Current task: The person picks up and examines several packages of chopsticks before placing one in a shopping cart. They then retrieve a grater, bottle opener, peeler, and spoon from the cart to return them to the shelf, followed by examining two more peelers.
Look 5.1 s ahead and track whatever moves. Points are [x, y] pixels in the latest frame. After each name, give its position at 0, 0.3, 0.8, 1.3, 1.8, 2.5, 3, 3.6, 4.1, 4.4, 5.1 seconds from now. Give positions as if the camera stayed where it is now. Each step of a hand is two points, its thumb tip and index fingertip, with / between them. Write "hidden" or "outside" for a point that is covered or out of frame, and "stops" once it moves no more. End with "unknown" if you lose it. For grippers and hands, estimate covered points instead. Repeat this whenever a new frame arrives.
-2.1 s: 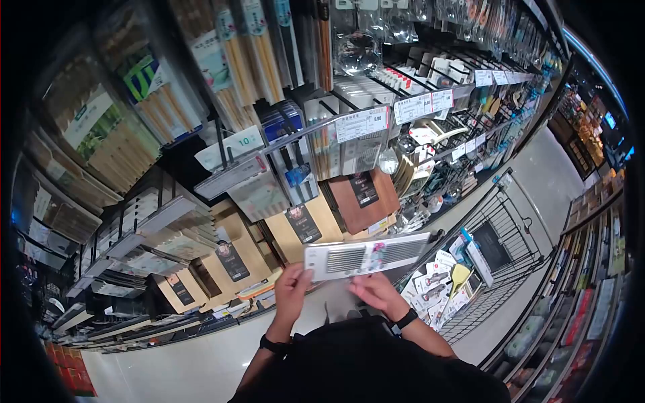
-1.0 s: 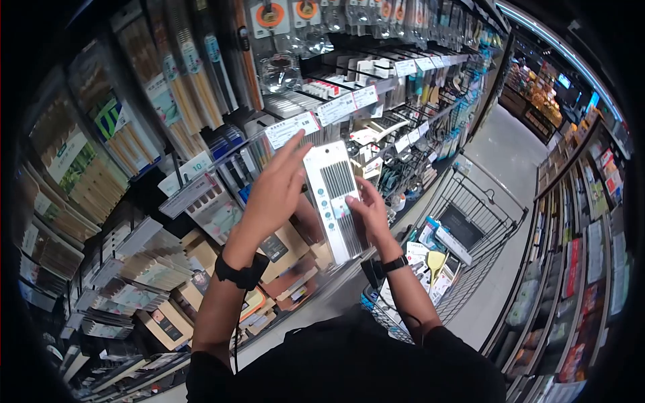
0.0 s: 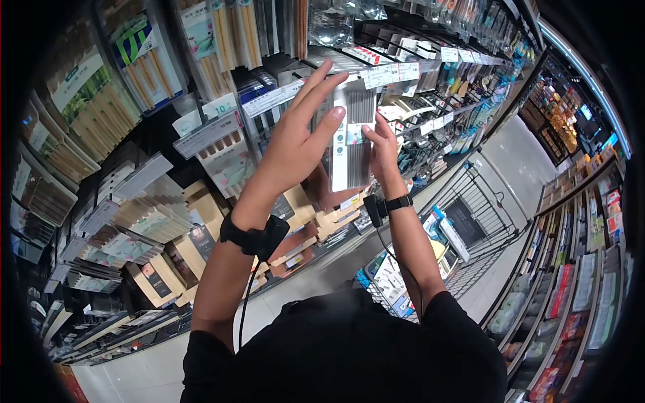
white pack of metal chopsticks: [353, 136] [349, 133] [335, 118] [335, 118] [335, 118] hidden hidden hidden hidden hidden hidden
blue pack of bamboo chopsticks: [451, 239] [451, 239] [451, 239] [451, 239] [451, 239] [466, 222] [392, 229] [307, 236] [276, 241] [231, 227] [142, 248]
green pack of bamboo chopsticks: hidden hidden hidden hidden hidden [464, 222] [386, 226] [297, 234] [266, 233] [221, 212] [144, 214]
left hand: [341, 111]/[344, 77] [336, 111]/[342, 78] [310, 149]/[325, 127] [271, 313]/[274, 309] [254, 303]/[254, 304] [276, 318]/[273, 320] [363, 237]/[365, 240] [294, 272]/[287, 270] [253, 271]/[252, 265] [218, 263]/[221, 245] [154, 277]/[167, 252]
right hand: [364, 127]/[369, 111] [359, 123]/[361, 109] [370, 143]/[374, 133] [437, 267]/[437, 267] [449, 247]/[453, 240] [463, 230]/[467, 226] [403, 221]/[393, 212] [314, 249]/[308, 237] [277, 251]/[277, 224] [243, 240]/[243, 183] [170, 255]/[157, 199]

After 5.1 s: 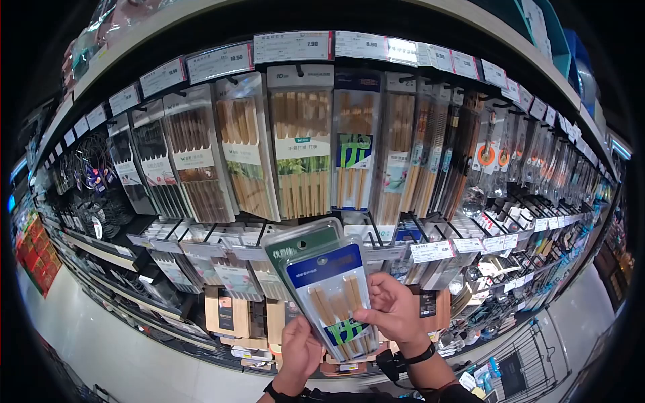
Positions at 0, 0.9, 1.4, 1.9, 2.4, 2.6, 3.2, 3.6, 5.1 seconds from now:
blue pack of bamboo chopsticks: [336, 304] [372, 169] [433, 252] [465, 275] [459, 274] [457, 273] [451, 278] [439, 277] [361, 166]
green pack of bamboo chopsticks: [305, 277] [277, 291] [340, 189] [359, 162] [354, 160] [353, 158] [355, 148] [355, 148] hidden
left hand: [300, 322]/[318, 312] [254, 314]/[267, 309] [301, 188]/[313, 183] [330, 155]/[339, 152] [330, 152]/[339, 149] [330, 150]/[337, 148] [339, 177]/[333, 148] [355, 166]/[364, 136] [279, 342]/[274, 334]
right hand: [356, 317]/[359, 283] [393, 142]/[400, 117] [451, 242]/[460, 208] [487, 268]/[494, 239] unknown

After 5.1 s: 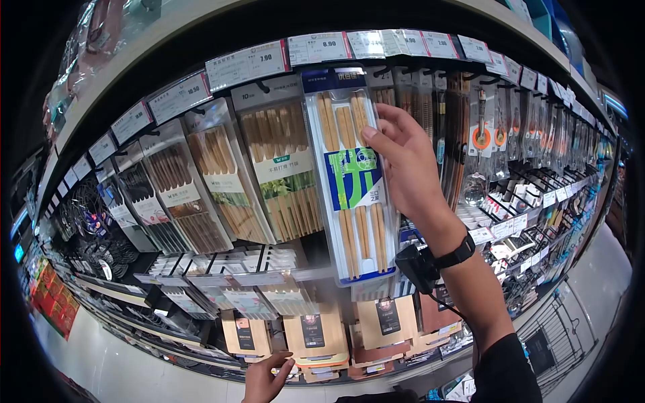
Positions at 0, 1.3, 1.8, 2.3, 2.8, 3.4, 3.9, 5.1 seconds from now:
blue pack of bamboo chopsticks: [350, 173] [325, 174] [325, 174] hidden hidden hidden hidden hidden
wire shopping cart: [529, 358] [529, 358] [512, 373] [511, 384] [518, 379] [516, 373] [516, 373] [531, 353]
left hand: [292, 363]/[288, 355] [325, 398]/[322, 394] outside outside outside outside outside [385, 384]/[382, 387]
right hand: [367, 130]/[369, 110] [386, 370]/[382, 367] outside outside outside outside [489, 402]/outside [473, 402]/outside

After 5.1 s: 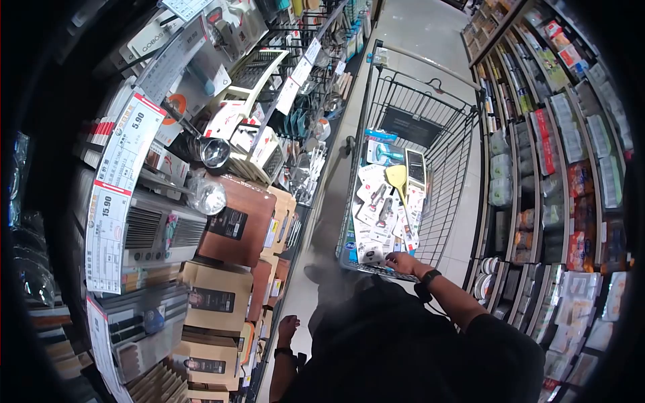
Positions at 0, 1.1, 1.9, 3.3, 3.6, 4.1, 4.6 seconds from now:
wire shopping cart: [403, 173] [418, 134] [419, 110] [410, 107] stops
left hand: [295, 317]/[297, 317] [317, 282]/[316, 285] [318, 300]/[319, 302] [346, 228]/[345, 234] [342, 222]/[341, 228] stops
right hand: [385, 264]/[387, 261] [410, 226]/[411, 232] [418, 181]/[426, 187] [422, 124]/[423, 117] [419, 126]/[424, 118] [426, 130]/[435, 125] [436, 121]/[441, 114]

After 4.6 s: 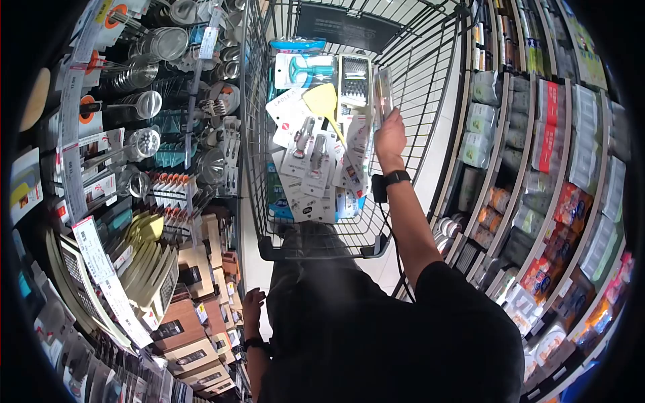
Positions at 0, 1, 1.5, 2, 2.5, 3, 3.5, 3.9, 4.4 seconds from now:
white pack of children's chopsticks: [381, 99] [269, 382] outside outside outside [248, 398] [242, 389] [248, 384] [252, 373]
white pack of children's chopsticks: [385, 97] [270, 383] outside outside outside outside outside [257, 392] [256, 383]
left hand: [257, 292]/[259, 289] [265, 386]/[253, 384] outside/[247, 400] outside/[243, 397] outside/[239, 395] [233, 399]/[225, 390] [244, 387]/[239, 377] [245, 378]/[240, 367] [245, 364]/[239, 351]
right hand: [382, 126]/[395, 112] [264, 371]/[259, 360] [270, 399]/[252, 398] outside/[248, 398] outside/[245, 401] outside outside/[243, 397] [268, 390]/[257, 376] [267, 381]/[256, 364]

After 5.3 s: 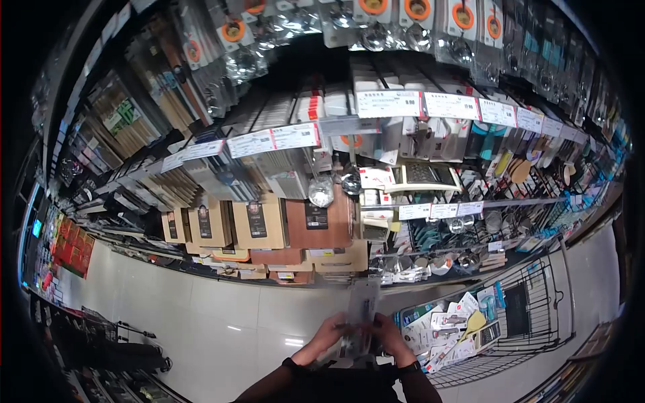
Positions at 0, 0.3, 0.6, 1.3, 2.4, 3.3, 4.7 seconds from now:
white pack of children's chopsticks: [357, 320] [328, 339] [279, 366] [250, 390] [193, 345] [101, 239] [68, 170]
white pack of children's chopsticks: [365, 314] [340, 337] [289, 365] [259, 391] [200, 345] [131, 253] [138, 241]
left hand: [355, 327]/[357, 319] [327, 344]/[329, 338] [281, 368]/[286, 361] [243, 396]/[249, 387] [194, 350]/[196, 347] [98, 243]/[99, 242] [64, 171]/[66, 166]
right hand: [365, 328]/[365, 322] [338, 345]/[339, 342] [281, 377]/[291, 376] [260, 397]/[266, 388] [199, 352]/[205, 346] [131, 257]/[133, 251] [136, 253]/[139, 244]

